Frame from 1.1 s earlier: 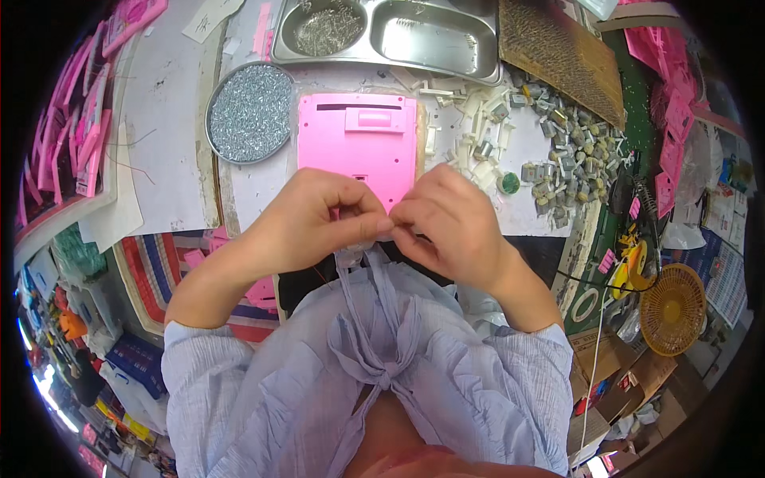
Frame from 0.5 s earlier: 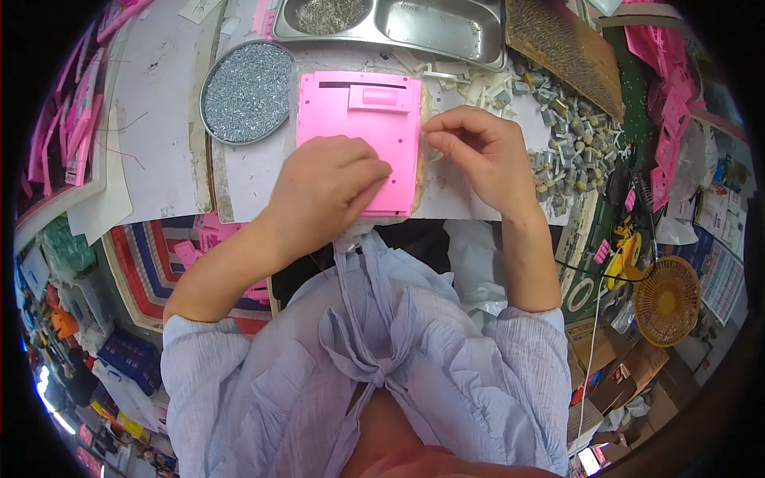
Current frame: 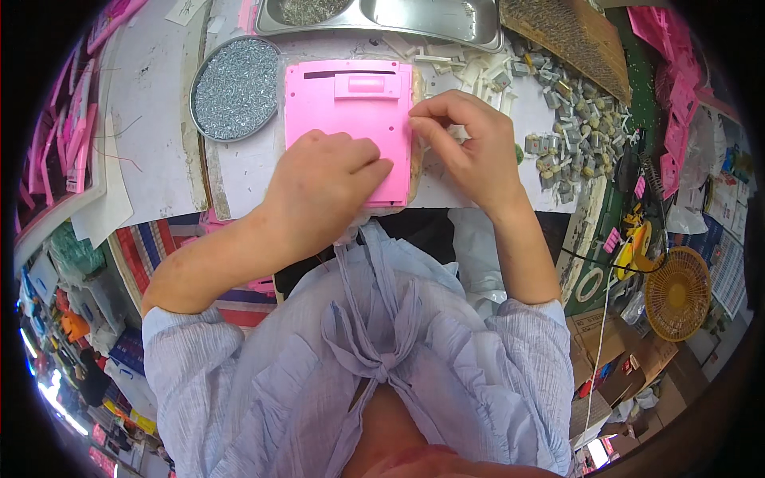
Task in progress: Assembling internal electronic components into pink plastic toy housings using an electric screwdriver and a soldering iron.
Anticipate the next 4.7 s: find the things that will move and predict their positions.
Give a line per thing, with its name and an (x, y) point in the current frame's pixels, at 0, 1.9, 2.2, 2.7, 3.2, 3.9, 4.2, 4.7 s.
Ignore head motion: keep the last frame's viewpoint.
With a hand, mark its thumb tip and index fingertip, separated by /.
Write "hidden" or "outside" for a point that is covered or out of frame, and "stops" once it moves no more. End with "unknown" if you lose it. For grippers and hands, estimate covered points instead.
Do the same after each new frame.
grey electric screwdriver: hidden (522, 191) (560, 63) (562, 276) (530, 275) (484, 319) (535, 275) (537, 174)
left hand: (364, 180)/(380, 166) (353, 180)/(349, 166) (253, 89)/(245, 79) (223, 68)/(213, 65) (344, 151)/(330, 145) (369, 170)/(377, 148) stops
right hand: (415, 124)/(418, 113) (476, 253)/(433, 133) (487, 96)/(475, 14) (462, 284)/(469, 225) (436, 274)/(448, 236) (395, 284)/(415, 264) (411, 272)/(438, 234) (421, 188)/(445, 171)

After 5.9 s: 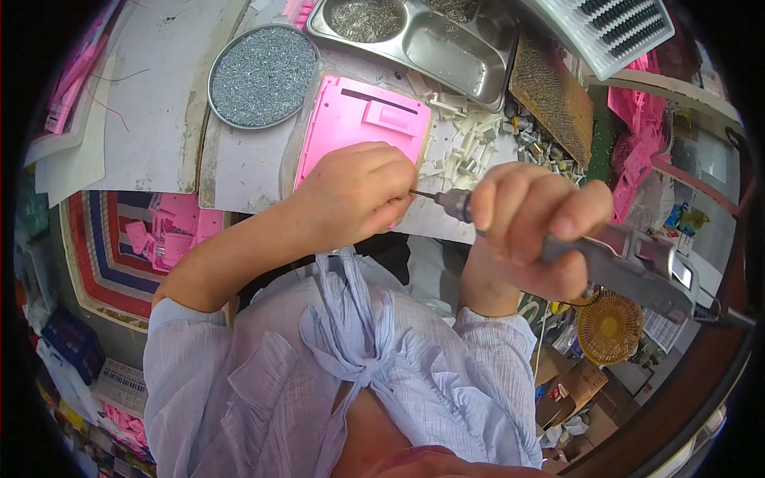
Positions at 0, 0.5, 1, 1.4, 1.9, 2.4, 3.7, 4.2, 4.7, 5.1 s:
grey electric screwdriver: (592, 253) (586, 254) (587, 241) (560, 206) (551, 185) (536, 210) (530, 166) (488, 126) (460, 33) (458, 33)
left hand: (400, 201)/(394, 195) (390, 203)/(389, 197) (379, 181)/(381, 172) (368, 170)/(351, 160) (373, 175)/(364, 165) (371, 175)/(371, 160) (348, 174)/(349, 156) (333, 164)/(322, 152) (341, 184)/(324, 182) (343, 184)/(327, 180)
right hand: (570, 274)/(567, 227) (554, 287)/(544, 230) (520, 243)/(529, 196) (492, 188)/(494, 159) (481, 165)/(486, 139) (445, 190)/(463, 183) (488, 238)/(460, 156) (414, 167)/(402, 109) (342, 31)/(362, 28) (332, 45)/(366, 49)

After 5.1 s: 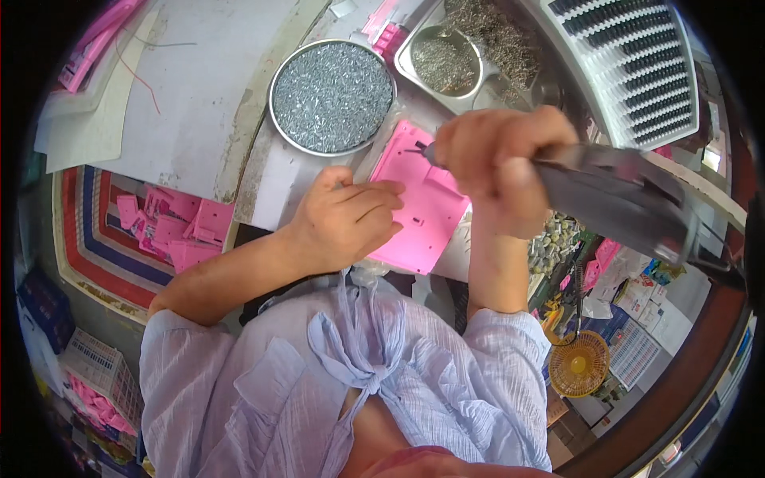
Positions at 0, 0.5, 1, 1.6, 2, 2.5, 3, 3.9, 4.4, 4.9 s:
closed pink toy housing: (415, 197) (415, 197) (415, 197) (415, 197) (415, 197) (415, 197) (415, 197) (409, 198) (411, 198) (142, 211)
grey electric screwdriver: (580, 191) (594, 257) (569, 277) (498, 264) (570, 301) (547, 332) (483, 323) (570, 262) (542, 294) (603, 289)
left hand: (392, 227)/(380, 223) (387, 213)/(388, 204) (371, 215)/(374, 201) (339, 104)/(328, 93) (357, 180)/(344, 167) (362, 252)/(363, 247) (349, 229)/(383, 215) (406, 232)/(431, 224) (421, 219)/(437, 205) (140, 233)/(135, 235)
right hand: (482, 149)/(493, 149) (543, 268)/(530, 219) (497, 333)/(490, 275) (354, 253)/(377, 240) (517, 366)/(502, 316) (478, 409)/(473, 358) (354, 319)/(381, 302) (539, 244)/(544, 232) (511, 299)/(515, 278) (599, 317)/(599, 293)

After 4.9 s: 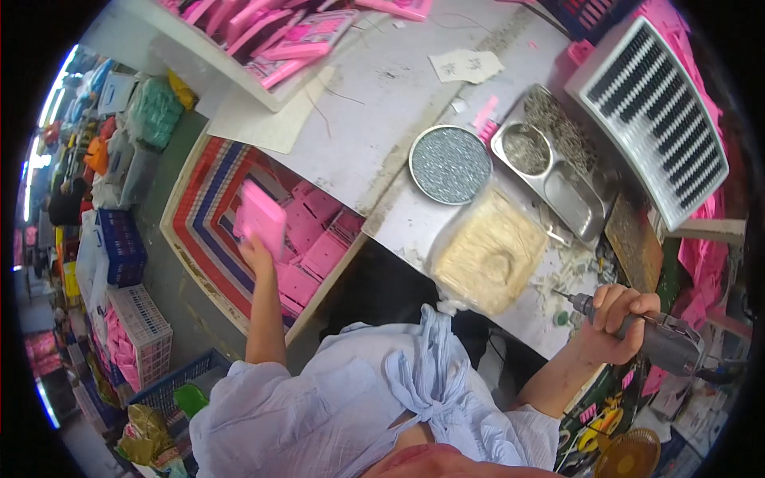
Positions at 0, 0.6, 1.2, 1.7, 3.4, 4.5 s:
grey electric screwdriver: (651, 335) (657, 290) (686, 187) stops
open pink housing with circuit board: (308, 36) (295, 47) (519, 215) (504, 242) (494, 249) (495, 251)
left hand: (256, 234)/(249, 236) (317, 60)/(307, 39) (435, 164)/(429, 123) (447, 282)/(465, 234) (416, 309)/(407, 304) (429, 279)/(434, 270)
right hand: (639, 325)/(637, 305) (635, 288)/(647, 246) (526, 276)/(518, 226) (518, 240)/(525, 258) (437, 286)/(448, 270) (658, 147)/(660, 146)

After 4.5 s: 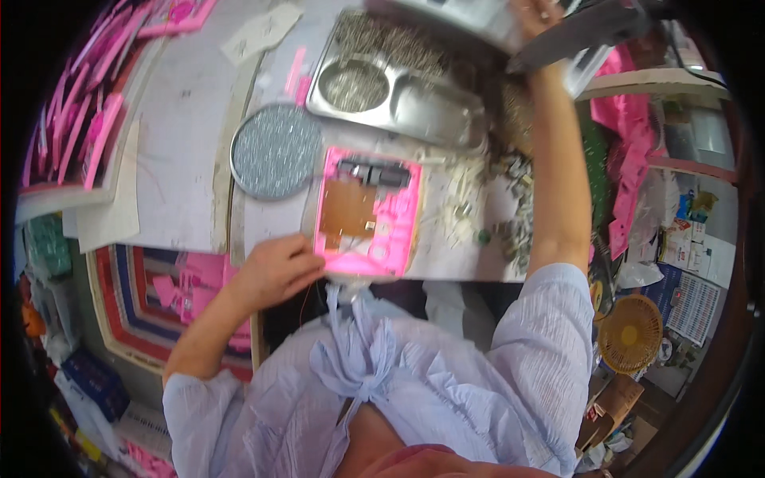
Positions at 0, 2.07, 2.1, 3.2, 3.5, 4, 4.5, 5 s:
white plastic latch: hidden hidden hidden (465, 252) (433, 242) (393, 232) (385, 228) (398, 231)
left hand: (319, 274)/(318, 264) (419, 108)/(419, 101) (420, 124)/(419, 115) (402, 227)/(400, 214) (389, 218)/(387, 211) (372, 206)/(372, 200) (370, 209)/(373, 205) (374, 239)/(381, 232)
right hand: (529, 12)/(531, 10) (462, 194)/(458, 184) (469, 196)/(467, 185) (462, 261)/(455, 241) (438, 256)/(443, 235) (409, 244)/(408, 228) (401, 240)/(401, 226) (514, 224)/(517, 217)

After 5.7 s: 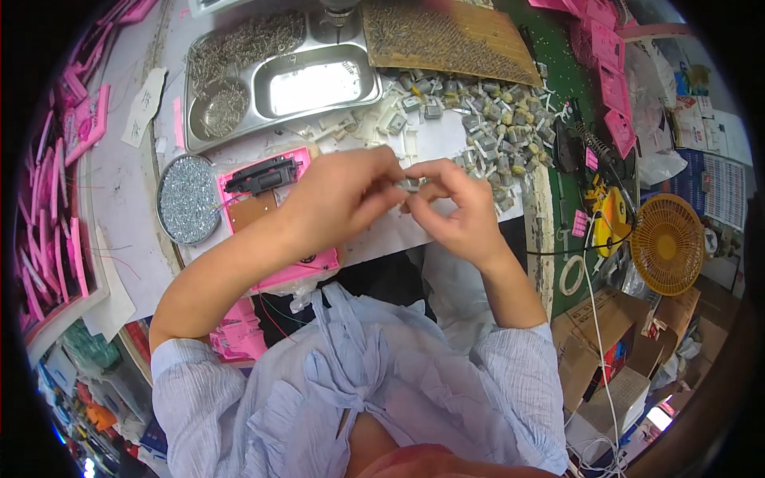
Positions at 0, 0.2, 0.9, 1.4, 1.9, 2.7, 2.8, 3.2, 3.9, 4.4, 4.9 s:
small grey plastic button: (410, 185) (422, 187) (457, 194) (460, 187) (440, 184) (384, 188) (381, 183) (334, 209) (337, 212) (340, 216) (344, 203)
tiny metal spring: hidden hidden hidden hidden (384, 86) (329, 220) (325, 221) (326, 226) (329, 231) (330, 236) (331, 224)
left hand: (395, 197)/(394, 175) (407, 214)/(414, 193) (371, 52)/(370, 48) (373, 57)/(373, 54) (376, 84)/(376, 82) (302, 217)/(304, 209) (301, 219)/(304, 210) (317, 235)/(316, 220) (323, 240)/(320, 224) (324, 243)/(317, 235) (325, 243)/(321, 226)
right hand: (412, 197)/(409, 175) (427, 204)/(417, 173) (455, 214)/(453, 177) (455, 207)/(457, 173) (442, 193)/(436, 173) (383, 210)/(375, 173) (375, 207)/(367, 166) (338, 230)/(323, 185) (339, 234)/(326, 191) (337, 244)/(328, 199) (334, 233)/(336, 184)

